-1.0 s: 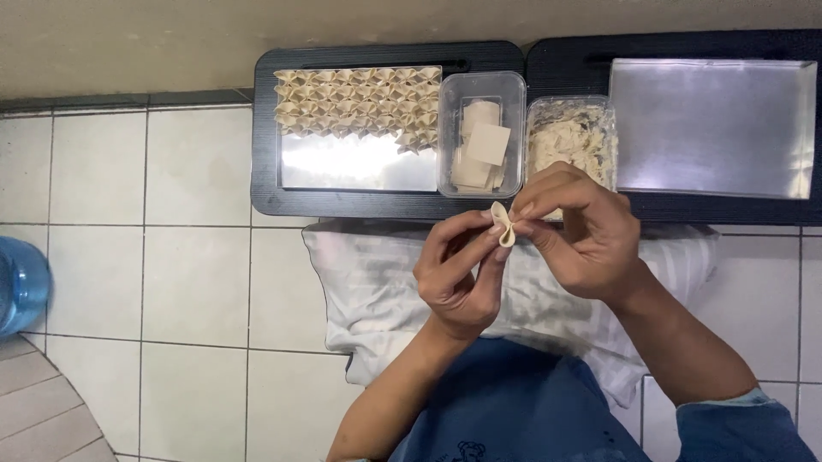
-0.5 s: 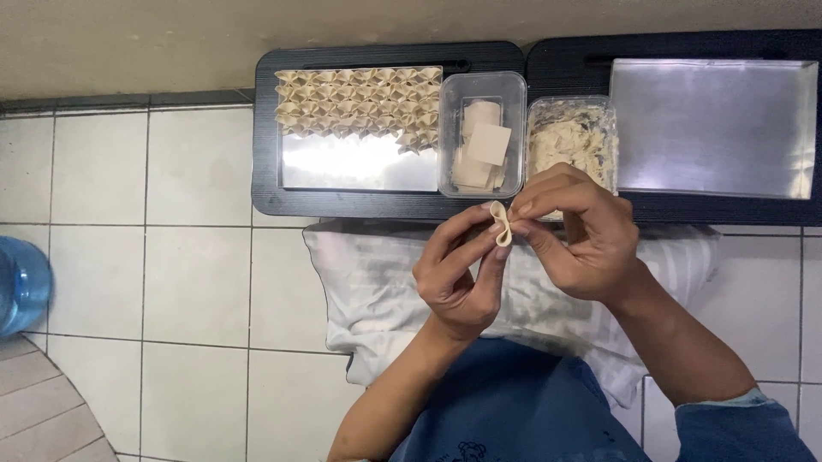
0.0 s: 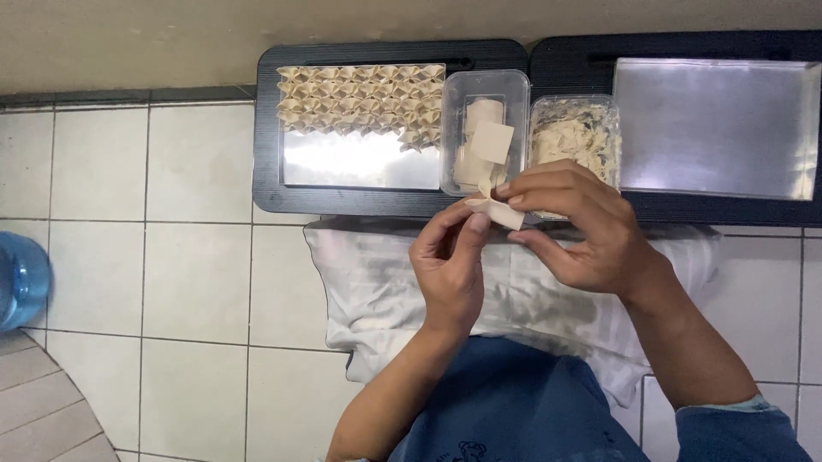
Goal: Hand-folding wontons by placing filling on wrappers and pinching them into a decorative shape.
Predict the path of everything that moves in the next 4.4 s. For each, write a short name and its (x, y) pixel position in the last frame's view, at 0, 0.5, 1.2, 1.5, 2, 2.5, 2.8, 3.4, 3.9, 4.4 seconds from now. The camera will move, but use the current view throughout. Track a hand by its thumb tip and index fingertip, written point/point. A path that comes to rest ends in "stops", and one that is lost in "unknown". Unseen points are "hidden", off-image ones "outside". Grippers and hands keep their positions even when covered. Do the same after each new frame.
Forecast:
pale dough wonton: (492, 208) (497, 208) (500, 217) (498, 222) (506, 236) (505, 243) (507, 242) (509, 244) (508, 248) (508, 250)
left hand: (481, 220)/(481, 208) (484, 218)/(488, 210) (489, 224)/(489, 214) (492, 227)/(492, 215) (502, 241)/(500, 229) (502, 244)/(497, 231) (506, 246)/(498, 236) (506, 245)/(501, 238) (506, 249)/(500, 241) (508, 250)/(500, 245)
right hand: (506, 224)/(510, 203) (507, 220)/(513, 208) (504, 216)/(515, 208) (507, 222)/(517, 206) (512, 231)/(526, 208) (511, 236)/(533, 208) (514, 235)/(536, 207) (516, 239)/(535, 210) (513, 242)/(531, 211) (516, 243)/(531, 218)

